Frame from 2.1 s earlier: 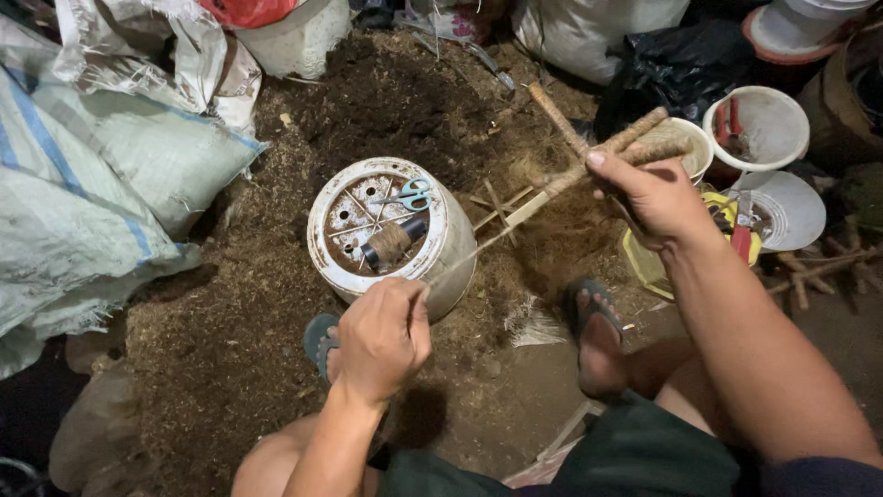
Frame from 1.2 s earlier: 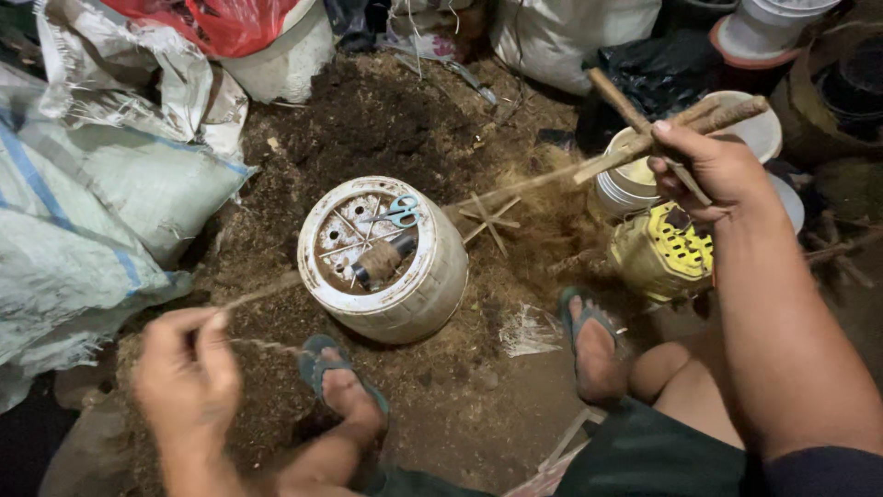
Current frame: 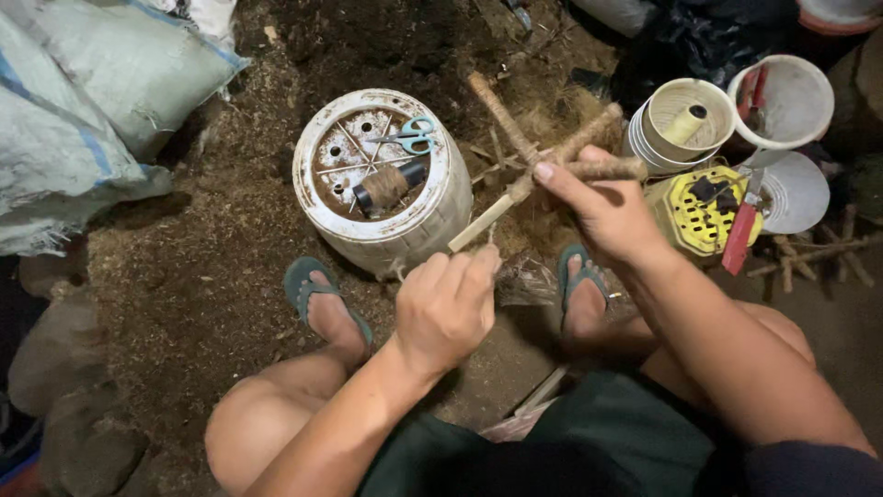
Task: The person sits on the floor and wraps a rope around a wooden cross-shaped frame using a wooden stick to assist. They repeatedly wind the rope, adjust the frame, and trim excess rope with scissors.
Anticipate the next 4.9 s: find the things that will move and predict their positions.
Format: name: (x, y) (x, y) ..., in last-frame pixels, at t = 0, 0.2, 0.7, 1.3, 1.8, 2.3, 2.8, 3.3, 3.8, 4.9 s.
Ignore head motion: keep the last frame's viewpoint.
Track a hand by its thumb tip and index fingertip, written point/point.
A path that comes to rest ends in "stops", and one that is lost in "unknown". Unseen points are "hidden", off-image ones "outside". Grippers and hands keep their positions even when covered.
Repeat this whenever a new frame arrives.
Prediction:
twine-wrapped wooden cross frame: (541, 168) (546, 168) (564, 152) (634, 108) (645, 98) (517, 195) (529, 190) (543, 180) (576, 140) (519, 174)
length of brown twine: (490, 237) (479, 258) (477, 233) (472, 198) (510, 223) (497, 231) (489, 238) (466, 199) (453, 200) (496, 224)
left hand: (487, 271)/(490, 250) (488, 253)/(481, 240) (451, 260)/(453, 250) (405, 247)/(406, 239) (458, 288)/(458, 280) (495, 251)/(508, 244) (456, 267)/(466, 257) (417, 210)/(424, 209) (374, 222)/(376, 214) (481, 259)/(485, 252)
right hand: (548, 170)/(557, 176) (555, 164)/(557, 176) (569, 146)/(571, 157) (638, 106)/(632, 121) (656, 91)/(651, 109) (520, 199)/(514, 193) (532, 187)/(536, 193) (553, 182)/(552, 182) (590, 147)/(586, 145) (518, 180)/(523, 186)

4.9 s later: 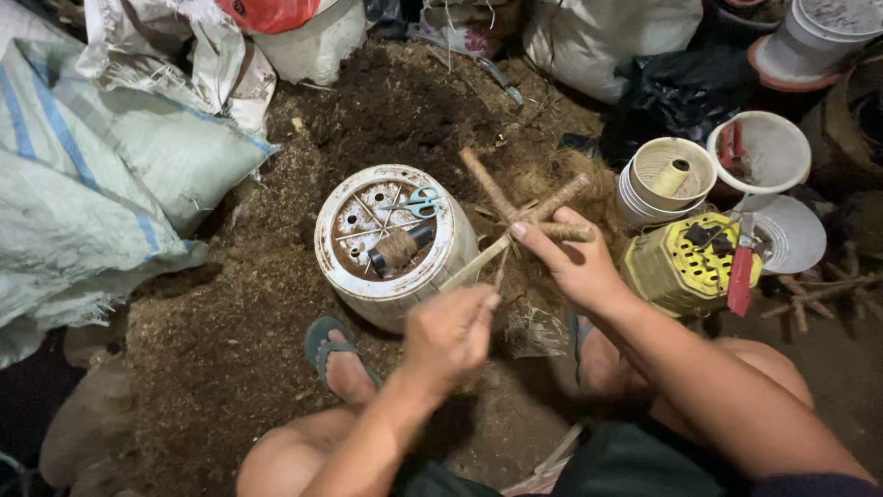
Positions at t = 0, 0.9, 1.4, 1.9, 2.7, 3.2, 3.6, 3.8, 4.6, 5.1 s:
twine-wrapped wooden cross frame: (519, 226) (536, 218) (547, 222) (573, 209) (572, 194) (628, 146) (583, 203) (572, 211) (475, 269) (443, 254)
length of brown twine: (501, 271) (458, 255) (466, 239) (475, 242) (446, 224) (553, 254) (436, 231) (422, 236) (462, 292) (470, 276)
left hand: (489, 303)/(492, 296) (405, 281)/(409, 282) (388, 251)/(400, 257) (399, 269)/(401, 271) (341, 256)/(343, 266) (482, 366)/(482, 363) (298, 249)/(302, 253) (278, 251)/(284, 256) (454, 299)/(460, 286) (442, 273)/(449, 266)
right hand: (518, 232)/(523, 237) (541, 225)/(541, 225) (552, 225)/(548, 226) (576, 208)/(563, 211) (577, 191)/(581, 199) (637, 136)/(628, 168) (595, 199)/(578, 198) (580, 216)/(571, 213) (506, 276)/(494, 276) (499, 288)/(487, 295)

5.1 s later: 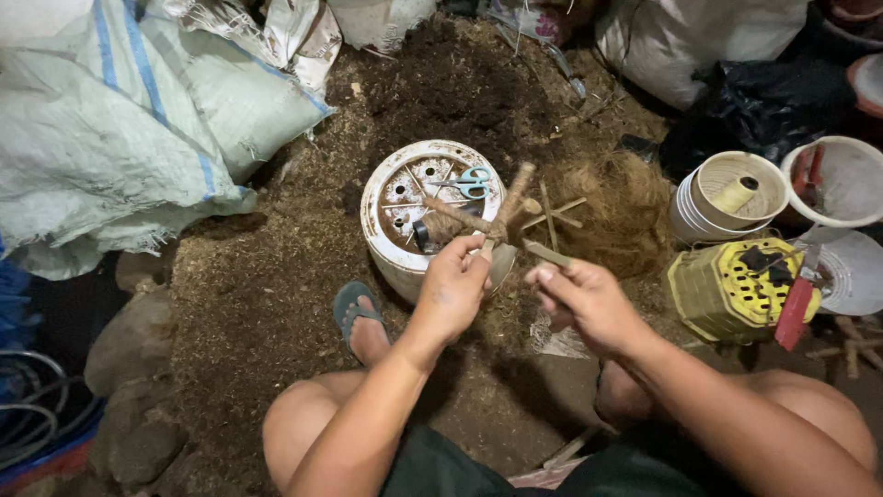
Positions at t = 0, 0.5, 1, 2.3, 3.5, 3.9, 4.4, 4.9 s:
twine-wrapped wooden cross frame: (495, 232) (476, 219) (480, 228) (575, 275) (569, 270) (567, 271) (576, 270) (563, 252)
left hand: (492, 250)/(498, 245) (474, 235)/(475, 233) (467, 246)/(475, 245) (549, 289)/(551, 287) (550, 284)/(557, 284) (550, 295)/(551, 285) (559, 295)/(558, 284) (545, 272)/(554, 269)
right hand: (546, 275)/(533, 280) (547, 295)/(547, 273) (556, 279)/(548, 258) (591, 288)/(561, 264) (586, 268)/(559, 241) (582, 266)/(556, 239) (588, 259)/(558, 237) (579, 246)/(553, 235)

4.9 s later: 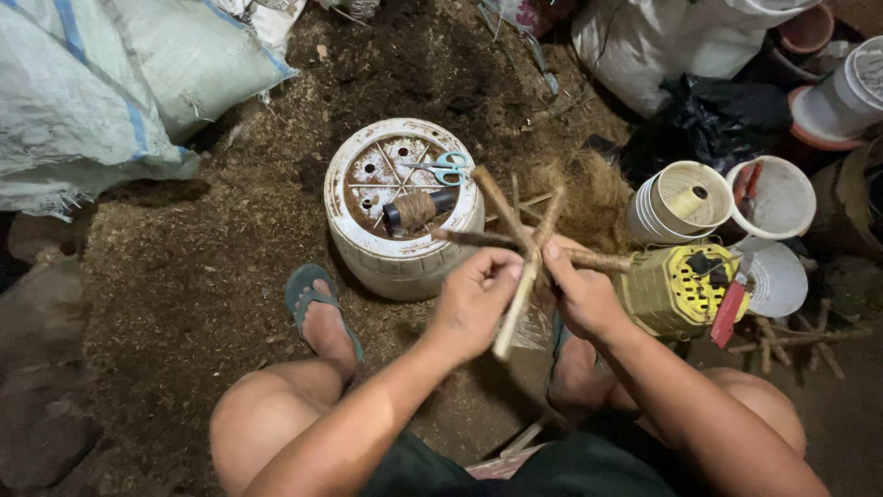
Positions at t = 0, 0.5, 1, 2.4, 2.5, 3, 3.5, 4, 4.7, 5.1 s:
twine-wrapped wooden cross frame: (534, 251) (530, 239) (509, 237) (502, 242) (502, 242) (515, 239) (516, 229) (525, 236) (536, 230) (513, 236)
left hand: (516, 271)/(524, 268) (508, 273)/(506, 253) (486, 270)/(484, 266) (488, 257)/(486, 250) (484, 253)/(480, 247) (489, 254)/(478, 225) (484, 249)/(489, 257) (476, 248)/(481, 259) (440, 247)/(443, 216) (495, 266)/(502, 258)
right hand: (550, 246)/(523, 233) (551, 271)/(544, 235) (523, 292)/(511, 276) (526, 287)/(515, 264) (528, 285)/(518, 261) (544, 276)/(521, 270) (548, 270)/(526, 267) (566, 266)/(540, 266) (571, 265)/(555, 249) (549, 274)/(534, 251)

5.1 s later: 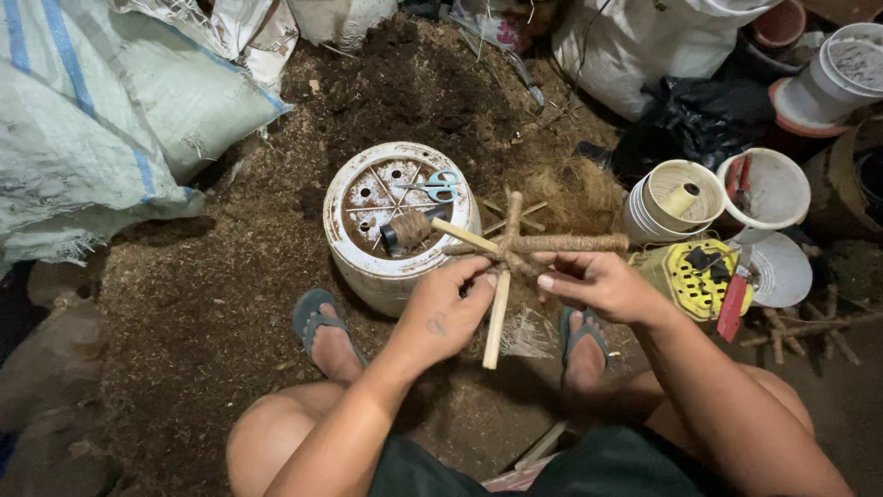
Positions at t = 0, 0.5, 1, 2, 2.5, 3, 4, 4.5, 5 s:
twine-wrapped wooden cross frame: (508, 248) (506, 249) (506, 245) (509, 263) (515, 267) (512, 266) (490, 281) (492, 278) (491, 274)
left hand: (491, 279)/(498, 271) (492, 286)/(497, 281) (496, 281)/(498, 266) (493, 277)/(495, 268) (506, 288)/(496, 266) (499, 282)/(495, 263) (497, 278)/(482, 271) stops
right hand: (547, 283)/(531, 261) (541, 287)/(528, 273) (537, 291)/(521, 270) (535, 294)/(525, 270) (535, 292)/(528, 273) (529, 293)/(519, 272) (559, 261)/(548, 252) (563, 248)/(555, 244) (596, 226)/(589, 216)

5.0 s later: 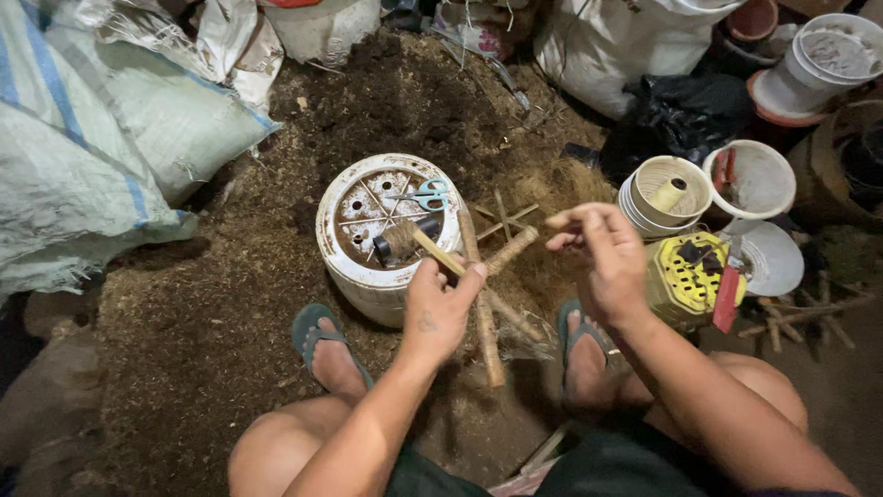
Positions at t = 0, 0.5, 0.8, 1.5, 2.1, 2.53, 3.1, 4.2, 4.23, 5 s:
twine-wrapped wooden cross frame: (479, 277) (499, 275) (496, 284) (477, 286) (535, 279) (536, 277) (521, 278) (526, 277) (525, 277) (541, 270)
left hand: (480, 268)/(468, 269) (461, 282)/(442, 299) (497, 286)/(495, 275) (446, 328)/(441, 323) (468, 312)/(464, 301) (472, 302)/(469, 287) (463, 291)/(456, 283) (463, 295)/(462, 291) (463, 296)/(461, 294) (477, 308)/(482, 285)
right hand: (577, 224)/(570, 215) (515, 275)/(510, 265) (497, 305)/(494, 281) (511, 328)/(513, 286) (508, 298)/(532, 274) (512, 298)/(534, 259) (503, 291)/(534, 263) (522, 287)/(533, 258) (522, 286)/(532, 258) (521, 298)/(545, 256)

